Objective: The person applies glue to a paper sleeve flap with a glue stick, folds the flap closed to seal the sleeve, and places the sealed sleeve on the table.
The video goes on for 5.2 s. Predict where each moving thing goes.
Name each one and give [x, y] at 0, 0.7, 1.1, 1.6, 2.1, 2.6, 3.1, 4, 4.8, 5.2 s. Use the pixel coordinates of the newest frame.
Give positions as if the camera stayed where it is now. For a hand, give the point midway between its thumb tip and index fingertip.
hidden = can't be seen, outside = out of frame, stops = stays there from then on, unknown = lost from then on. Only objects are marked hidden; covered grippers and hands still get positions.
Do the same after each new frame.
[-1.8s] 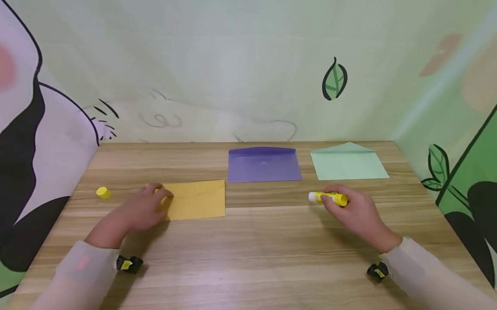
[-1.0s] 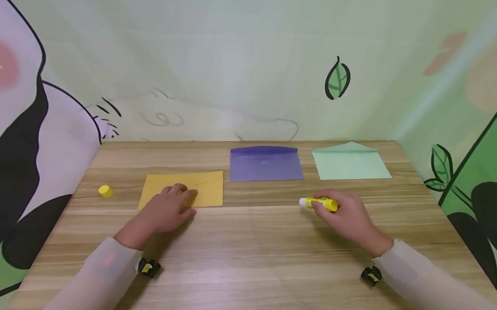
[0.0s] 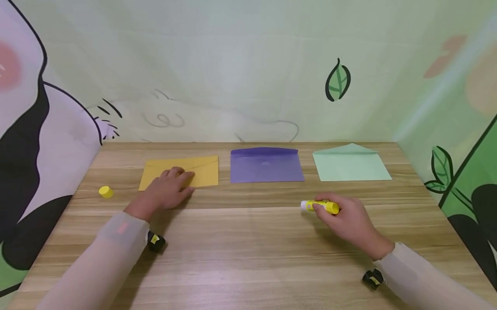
purple envelope: [266, 167] [266, 167] [266, 167] [266, 167] [266, 171] [265, 179] [266, 186] [267, 201] [271, 215] [271, 215]
left hand: [196, 178] [199, 176] [222, 179] [238, 182] [236, 187] [234, 196] [233, 204] [233, 219] [235, 234] [236, 226]

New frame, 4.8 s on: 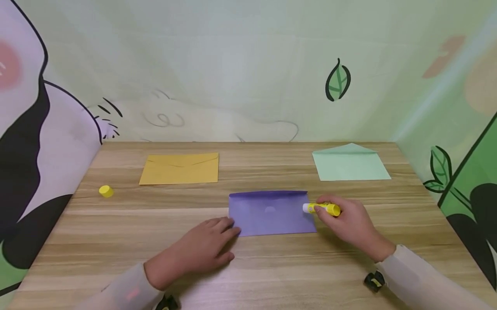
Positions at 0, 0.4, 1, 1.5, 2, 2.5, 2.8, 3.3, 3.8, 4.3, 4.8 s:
yellow glue stick: [322, 208] [322, 209] [321, 209] [320, 209] [317, 207] [306, 200] [293, 196] [263, 189] [247, 192] [235, 193] [239, 190]
left hand: [235, 234] [236, 225] [236, 212] [235, 208] [234, 205] stops
right hand: [308, 203] [308, 203] [307, 203] [306, 203] [303, 201] [295, 195] [283, 193] [260, 187] [241, 188] [232, 191] [235, 189]

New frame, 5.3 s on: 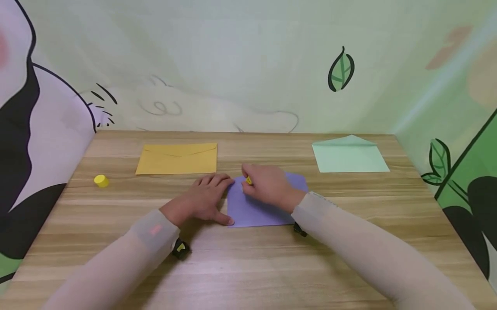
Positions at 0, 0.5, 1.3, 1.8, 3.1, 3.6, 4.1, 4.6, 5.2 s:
yellow glue stick: [248, 182] [260, 182] [269, 183] [277, 183] [298, 183] [307, 181] [305, 181] [291, 179] [267, 181]
right hand: [244, 180] [255, 180] [265, 180] [271, 181] [290, 180] [298, 180] [297, 179] [284, 179] [263, 179]

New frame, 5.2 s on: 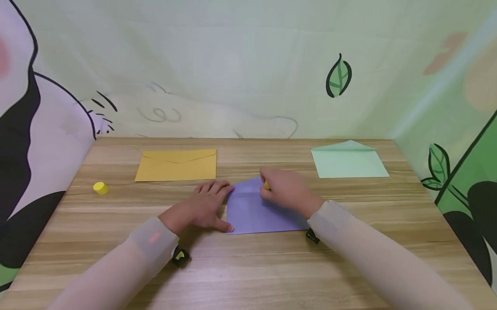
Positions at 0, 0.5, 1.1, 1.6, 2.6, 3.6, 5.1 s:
yellow glue stick: [266, 186] [251, 187] [250, 188] [261, 187] [293, 186] [305, 185] [278, 188]
right hand: [262, 184] [247, 184] [246, 185] [257, 185] [287, 184] [299, 184] [272, 185]

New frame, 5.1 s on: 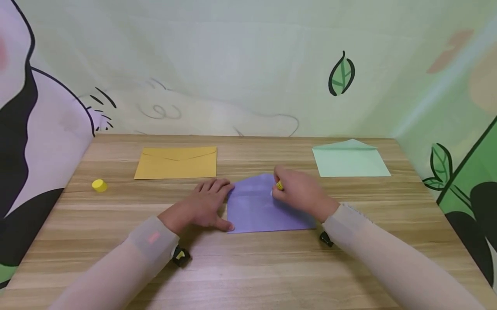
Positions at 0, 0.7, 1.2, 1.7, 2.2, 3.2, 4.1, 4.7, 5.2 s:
yellow glue stick: [279, 187] [294, 186] [304, 185] [306, 184] [302, 185] [310, 183] [316, 184] stops
right hand: [273, 184] [286, 184] [296, 184] [296, 184] [293, 184] [302, 178] [308, 178] stops

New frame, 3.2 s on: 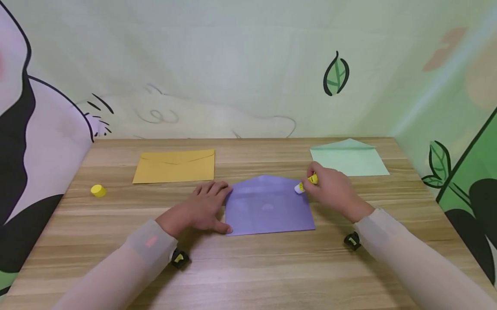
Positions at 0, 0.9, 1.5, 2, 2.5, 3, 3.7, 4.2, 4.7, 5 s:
yellow glue stick: [308, 183] [313, 184] [318, 184] [316, 184] [319, 186] [318, 187] [313, 185] stops
left hand: [231, 203] [228, 201] [233, 201] [234, 205] [234, 209] [234, 209] [245, 208] [252, 211] [258, 208] [257, 205]
right hand: [299, 179] [305, 179] [309, 179] [308, 179] [310, 180] [309, 182] stops

